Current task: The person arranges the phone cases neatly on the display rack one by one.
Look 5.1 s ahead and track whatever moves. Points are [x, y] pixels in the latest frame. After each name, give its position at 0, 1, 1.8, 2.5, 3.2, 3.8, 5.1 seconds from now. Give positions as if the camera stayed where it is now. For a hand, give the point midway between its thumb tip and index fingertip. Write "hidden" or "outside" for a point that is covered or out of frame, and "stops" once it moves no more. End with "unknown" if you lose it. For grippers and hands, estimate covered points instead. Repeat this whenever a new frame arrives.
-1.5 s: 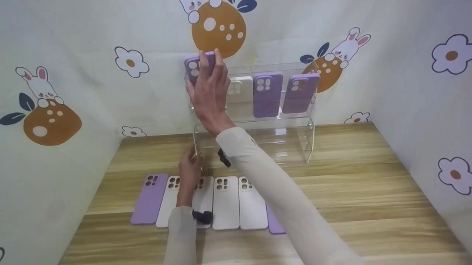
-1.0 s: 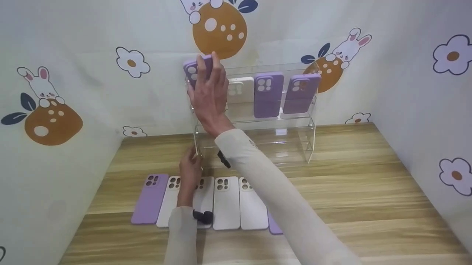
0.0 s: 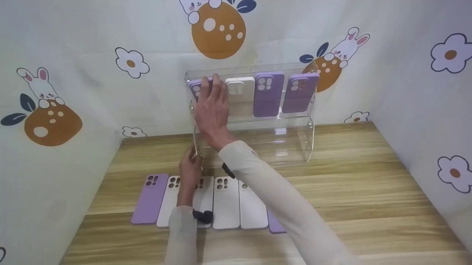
purple phone case: [150, 199] [150, 199] [150, 199] [150, 199] [150, 199] [150, 199] [153, 186]
left hand: [196, 150] [195, 150] [195, 149] [195, 150] [175, 159] [160, 173] [156, 166]
right hand: [198, 90] [255, 127] [316, 125] [308, 139] stops

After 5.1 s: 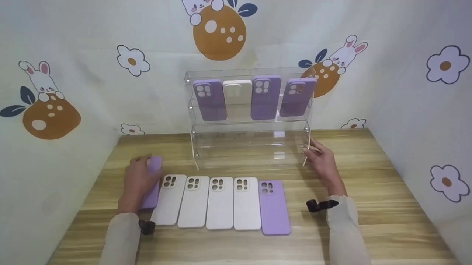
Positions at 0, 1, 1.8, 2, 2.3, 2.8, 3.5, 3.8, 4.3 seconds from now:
purple phone case: [148, 183] [189, 131] [212, 106] [211, 108] [211, 112] [211, 122] [210, 125] stops
left hand: [152, 163] [190, 113] [210, 92] [210, 93] [211, 100] [214, 111] [212, 117] [211, 118] [194, 131]

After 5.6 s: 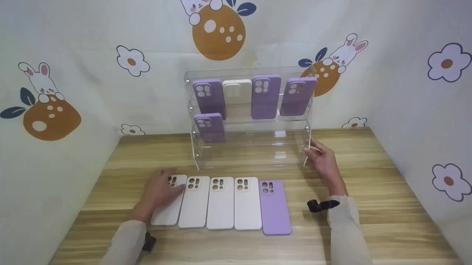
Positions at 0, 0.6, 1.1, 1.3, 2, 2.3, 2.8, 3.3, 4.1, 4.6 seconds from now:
white phone case: [169, 200] [168, 201] [166, 185] [171, 173] [200, 150] [218, 137] [242, 119] [242, 109] [238, 111] [238, 117]
left hand: [178, 179] [176, 183] [172, 165] [174, 155] [204, 132] [223, 120] [248, 101] [245, 93] [241, 94] [242, 101]

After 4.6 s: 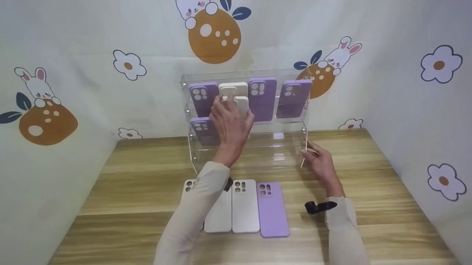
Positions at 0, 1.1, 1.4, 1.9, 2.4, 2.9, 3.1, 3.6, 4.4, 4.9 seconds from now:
white phone case: [192, 205] [192, 205] [192, 205] [192, 205] [192, 205] [192, 205] [192, 205] [187, 206] [191, 188] [223, 166]
left hand: [238, 104] [246, 123] [236, 142] [214, 159] [200, 175] [197, 188] [197, 190] [194, 191] [199, 173] [230, 151]

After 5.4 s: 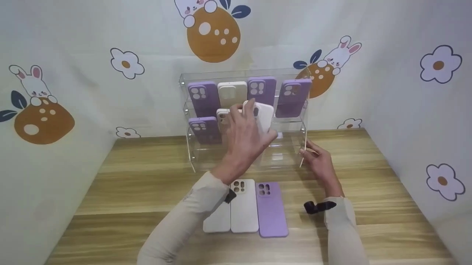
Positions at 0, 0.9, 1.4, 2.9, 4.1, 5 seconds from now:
white phone case: [257, 132] [262, 107] [263, 111] [258, 126] stops
left hand: [259, 117] [262, 93] [265, 97] [266, 115] [233, 168] [220, 188]

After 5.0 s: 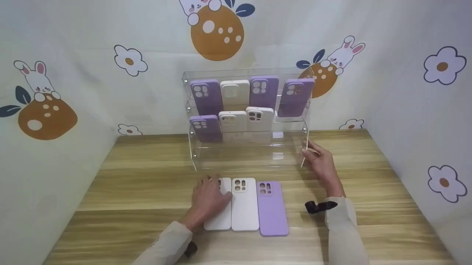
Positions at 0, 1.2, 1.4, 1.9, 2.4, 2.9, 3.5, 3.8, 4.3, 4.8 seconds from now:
white phone case: [218, 204] [214, 205] [217, 197] [246, 177] [275, 128] [291, 99] [295, 108] [294, 109] [294, 116] [293, 123]
left hand: [221, 186] [220, 190] [224, 183] [250, 161] [280, 112] [300, 86] [301, 92] [299, 93] [298, 100] [299, 108]

